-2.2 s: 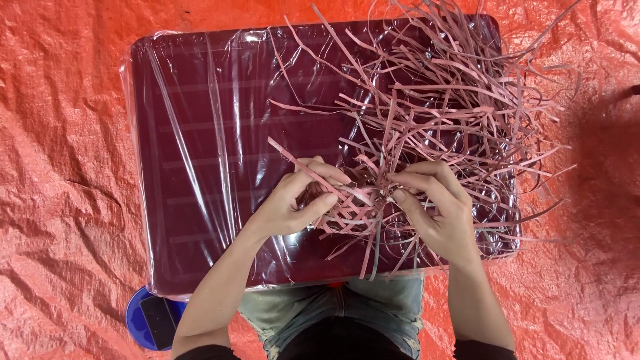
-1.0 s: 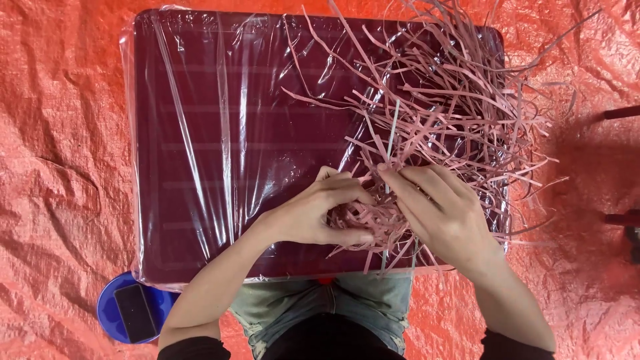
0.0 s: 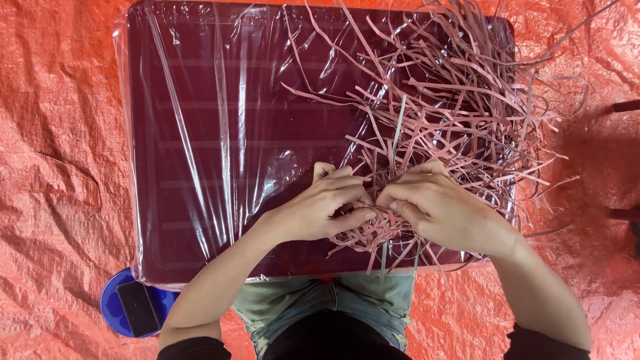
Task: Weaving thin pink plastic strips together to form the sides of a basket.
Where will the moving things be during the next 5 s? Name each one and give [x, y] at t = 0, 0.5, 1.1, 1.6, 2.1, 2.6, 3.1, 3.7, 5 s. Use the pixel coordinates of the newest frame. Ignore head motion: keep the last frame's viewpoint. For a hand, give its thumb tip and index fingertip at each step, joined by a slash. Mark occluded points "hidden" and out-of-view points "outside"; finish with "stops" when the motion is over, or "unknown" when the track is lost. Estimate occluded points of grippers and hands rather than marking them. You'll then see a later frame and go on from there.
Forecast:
partly woven pink basket: [370, 218] [368, 215] [369, 215] [368, 214] [367, 215] [366, 215] [366, 219] [362, 222] [334, 197]
left hand: [373, 216]/[364, 212] [373, 214]/[367, 209] [374, 213]/[367, 208] [375, 212]/[361, 210] [370, 206]/[362, 208] [373, 206]/[363, 207] [367, 208]/[369, 201] [361, 208]/[374, 194] [320, 184]/[344, 168]
right hand: [391, 203]/[393, 220] [382, 225]/[378, 201] [376, 216]/[375, 188] [407, 205]/[392, 196] [408, 210]/[383, 194] [407, 207]/[380, 198] [401, 216]/[379, 204] [387, 212]/[365, 202] [410, 179]/[413, 157]

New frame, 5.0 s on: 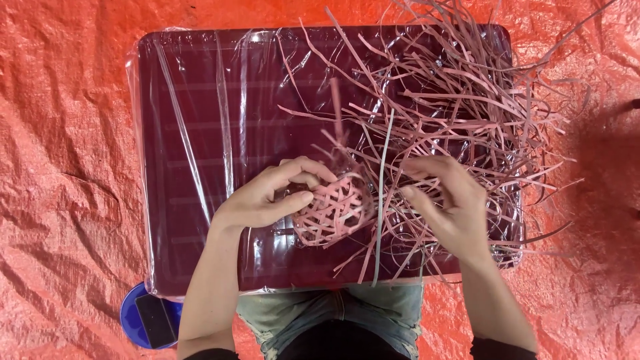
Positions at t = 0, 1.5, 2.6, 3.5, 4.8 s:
partly woven pink basket: [328, 209] [354, 210] stops
left hand: [314, 197]/[337, 181] [349, 209]/[334, 202] [350, 211]/[343, 199] [348, 207]/[343, 195] [357, 207]/[354, 196]
right hand: [404, 188]/[406, 167] [397, 197]/[392, 194] [396, 181]/[380, 175] [371, 179]/[365, 174] [382, 187]/[352, 188]

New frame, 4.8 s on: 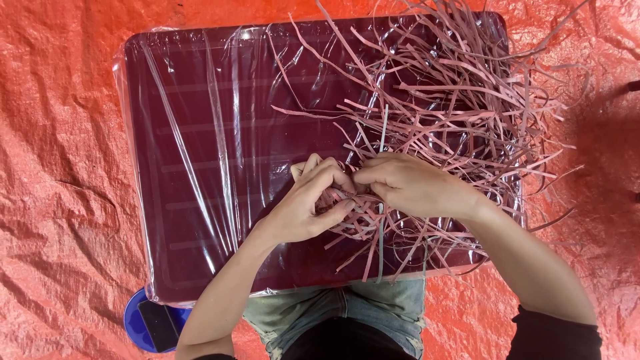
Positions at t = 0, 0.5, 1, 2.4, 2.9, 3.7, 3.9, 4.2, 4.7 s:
left hand: [354, 206]/[351, 195] [355, 208]/[352, 197] [356, 202]/[350, 184] [351, 201]/[348, 176] [356, 198]/[353, 167] [351, 201]/[352, 174] [354, 205]/[357, 178] [349, 200]/[352, 174] [348, 201]/[352, 175]
right hand: [379, 184]/[349, 186] [378, 188]/[356, 195] [362, 201]/[360, 195] [358, 204]/[366, 195] [371, 204]/[354, 172] [385, 204]/[362, 194] [386, 210]/[365, 205] [390, 208]/[364, 197] [383, 204]/[361, 199]

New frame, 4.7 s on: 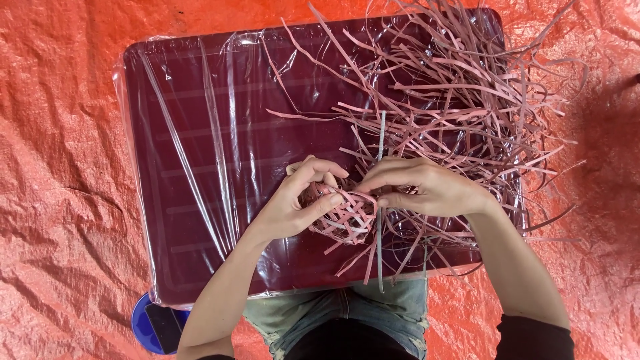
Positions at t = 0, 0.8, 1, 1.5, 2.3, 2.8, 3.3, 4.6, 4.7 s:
partly woven pink basket: [343, 212] [338, 216] [339, 216] [337, 216] [333, 220] [332, 221] [333, 221] [326, 201] [328, 201]
left hand: [342, 202]/[345, 175] [337, 200]/[345, 175] [339, 201]/[347, 174] [338, 201]/[344, 168] [319, 197]/[346, 168] [323, 206]/[350, 168] [320, 214]/[342, 168] [290, 185]/[294, 183] [291, 183]/[288, 183]
right hand: [378, 203]/[355, 199] [366, 209]/[349, 198] [364, 209]/[350, 198] [360, 209]/[349, 198] [362, 215]/[350, 208] [364, 216]/[354, 211] [363, 211]/[348, 207] [395, 195]/[400, 165] [382, 218]/[398, 171]

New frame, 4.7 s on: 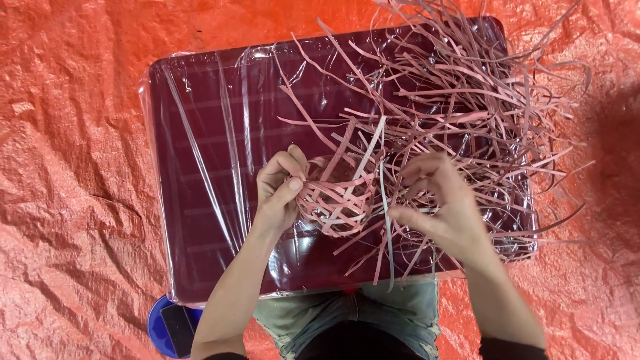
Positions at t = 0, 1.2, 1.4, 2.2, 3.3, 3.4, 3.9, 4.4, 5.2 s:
partly woven pink basket: [337, 198] [352, 207] [350, 210] [350, 203] [347, 200] [346, 200] [346, 200] [345, 200] [352, 190]
left hand: [302, 181]/[299, 182] [342, 202]/[351, 194] [343, 205]/[357, 195] [339, 193]/[357, 189] [349, 201]/[346, 196] [349, 200]/[346, 195] [347, 197]/[343, 200] [343, 204]/[346, 201] [362, 218]/[365, 176]
right hand: [389, 214]/[404, 170] [367, 200]/[366, 184] [358, 193]/[355, 174] [377, 213]/[366, 218] [364, 202]/[359, 200] [364, 203]/[359, 203] [363, 202]/[356, 201] [360, 199]/[356, 196] [381, 186]/[375, 189]

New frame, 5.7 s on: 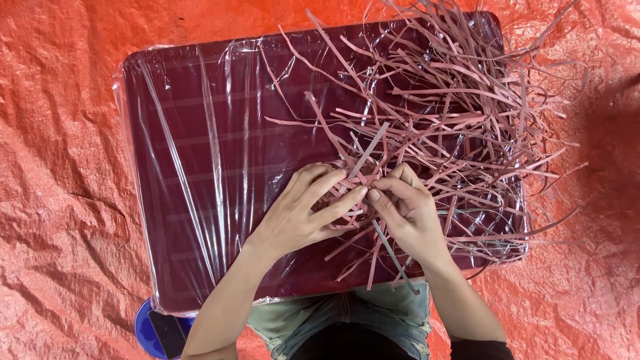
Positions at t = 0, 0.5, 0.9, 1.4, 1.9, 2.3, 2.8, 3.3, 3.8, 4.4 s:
partly woven pink basket: [349, 197] [350, 193] [349, 203] [348, 210] [344, 206] [339, 207] [342, 215] [340, 211] [333, 220] [335, 216]
left hand: [355, 222]/[362, 193] [367, 250]/[339, 167] [346, 208]/[340, 213] [352, 221]/[340, 217] [364, 226]/[352, 220] [355, 220]/[353, 215] [351, 218]/[342, 212] [334, 193]/[331, 180] [348, 205]/[335, 194] [341, 210]/[324, 197]
right hand: [372, 190]/[368, 192] [379, 197]/[373, 197] [366, 209]/[365, 211] [383, 208]/[374, 204] [356, 210]/[352, 205] [359, 224]/[358, 210] [376, 189]/[377, 157] [379, 212]/[367, 216] [360, 225]/[350, 226] [367, 210]/[381, 175]

